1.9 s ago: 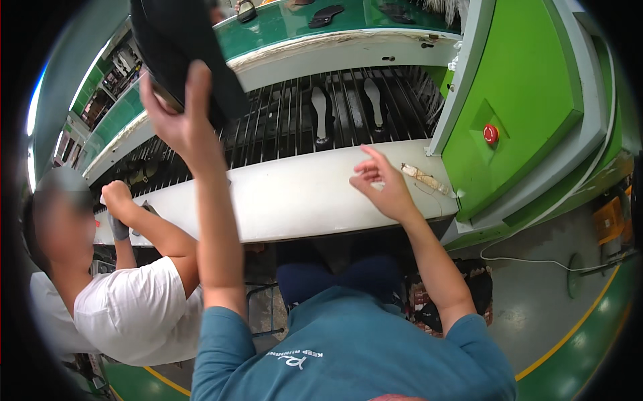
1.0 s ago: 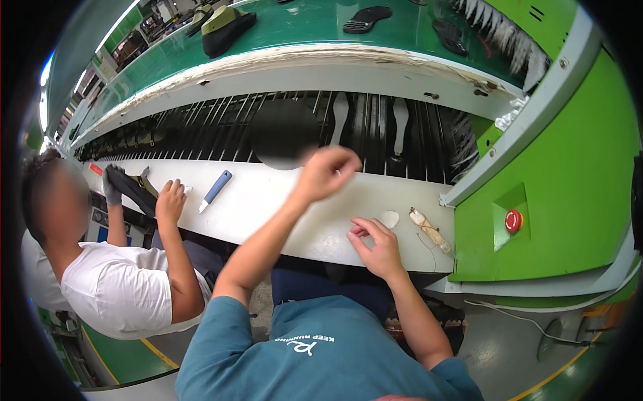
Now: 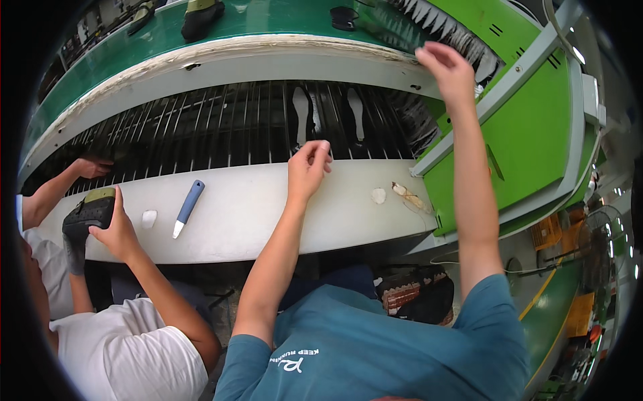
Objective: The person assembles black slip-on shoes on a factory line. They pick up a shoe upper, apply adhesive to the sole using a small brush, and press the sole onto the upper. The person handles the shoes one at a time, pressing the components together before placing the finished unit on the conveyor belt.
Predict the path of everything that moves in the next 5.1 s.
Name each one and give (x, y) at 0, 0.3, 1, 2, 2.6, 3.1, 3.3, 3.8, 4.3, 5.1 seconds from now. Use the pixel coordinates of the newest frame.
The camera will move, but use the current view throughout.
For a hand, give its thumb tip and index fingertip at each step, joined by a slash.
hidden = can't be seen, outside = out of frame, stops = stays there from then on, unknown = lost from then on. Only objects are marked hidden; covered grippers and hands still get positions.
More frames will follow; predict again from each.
black rubber sole: (392, 26) (314, 150) (346, 170) (373, 174) (386, 181) (401, 199) (401, 207) (371, 235) (364, 229) (370, 227)
black dotted shoe upper on green last: (356, 118) (356, 118) (356, 118) (342, 117) (315, 176) (344, 206) (346, 207) (344, 198) (342, 197) (347, 196)
left hand: (324, 145)/(329, 147) (245, 112)/(304, 85) (319, 119)/(360, 129) (358, 125)/(327, 110) (347, 169)/(308, 144) (368, 194)/(354, 169) (358, 186)/(359, 165) (343, 182)/(358, 160) (367, 204)/(359, 162) (365, 201)/(363, 166)
right hand: (417, 58)/(425, 48) (354, 223)/(364, 196) (345, 236)/(367, 194) (367, 207)/(383, 181) (379, 201)/(389, 179) (405, 205)/(394, 190) (406, 220)/(389, 203) (378, 236)/(369, 233) (364, 233)/(359, 233) unknown

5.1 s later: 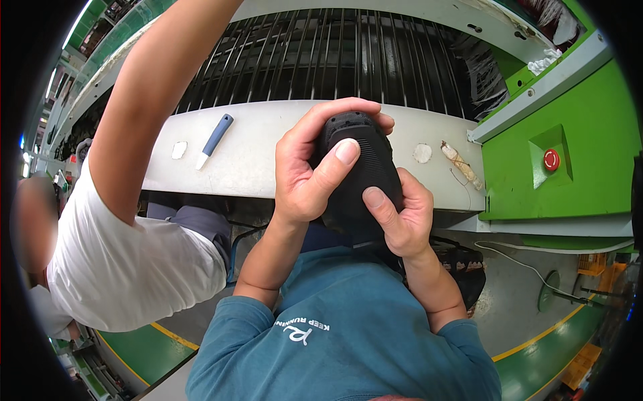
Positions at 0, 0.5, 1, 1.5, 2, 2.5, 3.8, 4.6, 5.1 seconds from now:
black rubber sole: (360, 184) (360, 184) (363, 186) (361, 198) (362, 199) (354, 201) (379, 124) (383, 132) (366, 137)
black dotted shoe upper on green last: (351, 140) (351, 139) (356, 142) (350, 157) (350, 162) (342, 157) (356, 128) (368, 128) (352, 136)
left hand: (355, 147)/(371, 104) (353, 147)/(370, 106) (347, 149)/(376, 111) (365, 169)/(377, 129) (370, 172)/(375, 141) (365, 160)/(370, 137) (328, 63)/(370, 89) (361, 103)/(357, 72) (322, 121)/(343, 92)

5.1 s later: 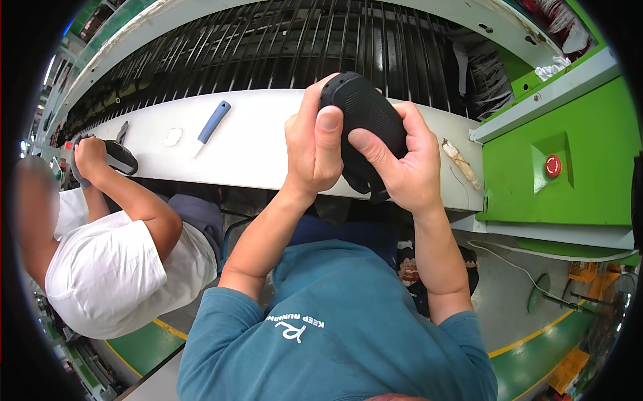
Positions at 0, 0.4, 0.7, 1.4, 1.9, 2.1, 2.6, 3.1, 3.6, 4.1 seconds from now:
black rubber sole: (370, 130) (321, 166) (300, 186) (297, 191) (342, 193) (358, 197) (370, 189) (315, 148) (353, 131) (379, 154)
black dotted shoe upper on green last: (356, 128) (311, 146) (295, 162) (293, 167) (326, 177) (344, 187) (358, 174) (317, 128) (334, 142) (344, 115)
left hand: (326, 111)/(348, 82) (288, 158)/(300, 112) (282, 178)/(282, 138) (276, 174)/(274, 153) (334, 189)/(340, 154) (361, 195)/(365, 160) (360, 204)/(381, 149) (248, 126)/(265, 112) (313, 99)/(299, 82) (375, 115)/(353, 67)
right hand: (349, 137)/(368, 119) (331, 172)/(355, 157) (312, 180)/(334, 171) (305, 182)/(337, 181) (355, 186)/(381, 189) (373, 193)/(394, 191) (387, 183)/(400, 186) (368, 185)/(367, 148) (336, 124)/(363, 102) (358, 149)/(386, 134)

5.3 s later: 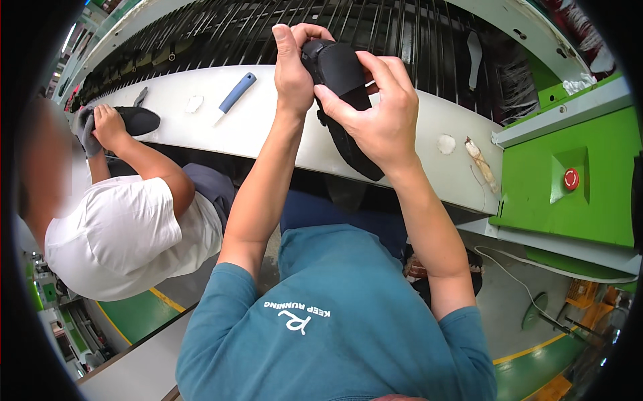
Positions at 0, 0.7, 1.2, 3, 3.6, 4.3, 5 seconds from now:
black rubber sole: (350, 100) (365, 91) (368, 94) (334, 183) (343, 173) (348, 173) (351, 178)
black dotted shoe upper on green last: (334, 95) (348, 85) (351, 88) (336, 156) (335, 150) (346, 149) (351, 153)
left hand: (271, 29)/(331, 41) (305, 7)/(348, 25) (314, 5)/(354, 26) (311, 177)/(304, 142) (313, 160)/(307, 135) (334, 166)/(322, 151) (327, 175)/(317, 167)
right hand: (323, 93)/(357, 58) (336, 88)/(376, 49) (340, 90)/(380, 53) (329, 195)/(317, 162) (350, 188)/(359, 141) (367, 174)/(378, 160) (379, 167)/(385, 145)

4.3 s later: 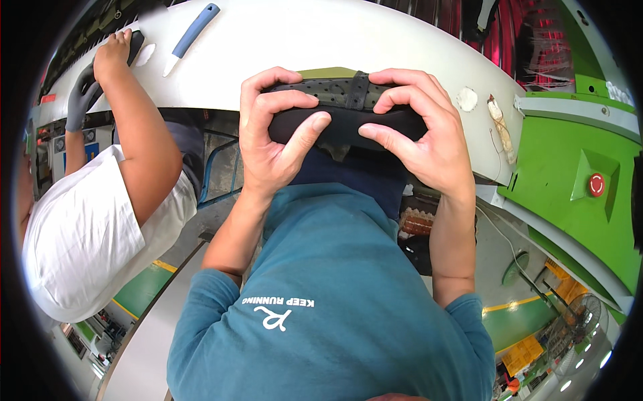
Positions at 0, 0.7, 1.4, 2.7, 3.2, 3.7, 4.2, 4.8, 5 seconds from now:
black rubber sole: (346, 127) (349, 134) (391, 116) (329, 114) (329, 89) (339, 83) (355, 79) (366, 79) (369, 91)
black dotted shoe upper on green last: (344, 94) (350, 99) (390, 80) (329, 89) (332, 63) (345, 59) (360, 54) (373, 55) (375, 66)
left hand: (327, 117)/(310, 98) (316, 128)/(303, 120) (331, 115)/(314, 94) (314, 118)/(307, 75) (310, 77)/(305, 55) (326, 67)/(324, 45) (348, 59)/(331, 43) (356, 66)/(331, 44) (353, 81)/(323, 61)
right hand: (371, 129)/(388, 112) (387, 121)/(397, 92) (439, 113)/(464, 54) (341, 113)/(368, 105) (343, 75)/(363, 65) (357, 75)/(375, 70) (381, 72)/(398, 69) (385, 68)/(418, 56) (387, 90)/(421, 71)

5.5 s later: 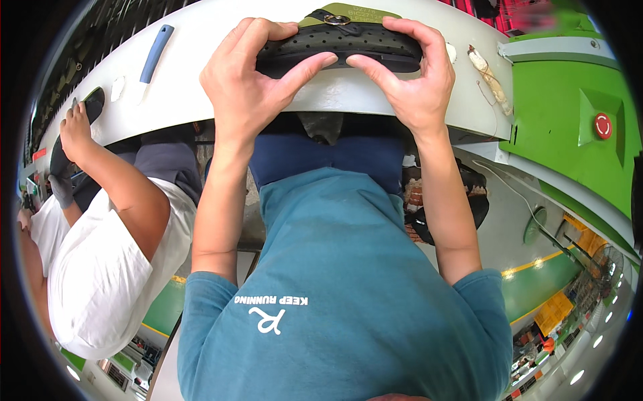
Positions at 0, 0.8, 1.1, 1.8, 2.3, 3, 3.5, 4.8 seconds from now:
black rubber sole: (340, 61) (340, 54) (333, 54) (350, 40) (360, 45) (362, 50) (340, 20) (314, 102)
black dotted shoe upper on green last: (342, 36) (343, 29) (342, 30) (353, 26) (361, 24) (366, 27) outside (308, 73)
left hand: (319, 55)/(288, 34) (335, 52)/(314, 12) (331, 54)/(318, 10) (341, 23)/outside (344, 35)/(330, 13) (340, 45)/(327, 24) (321, 14)/outside (295, 115)/(292, 66)
right hand: (353, 60)/(392, 24) (346, 64)/(354, 50) (348, 64)/(353, 51) (358, 24)/(376, 7) (381, 56)/(400, 18) (376, 55)/(398, 23) (371, 11)/outside (323, 96)/(320, 49)

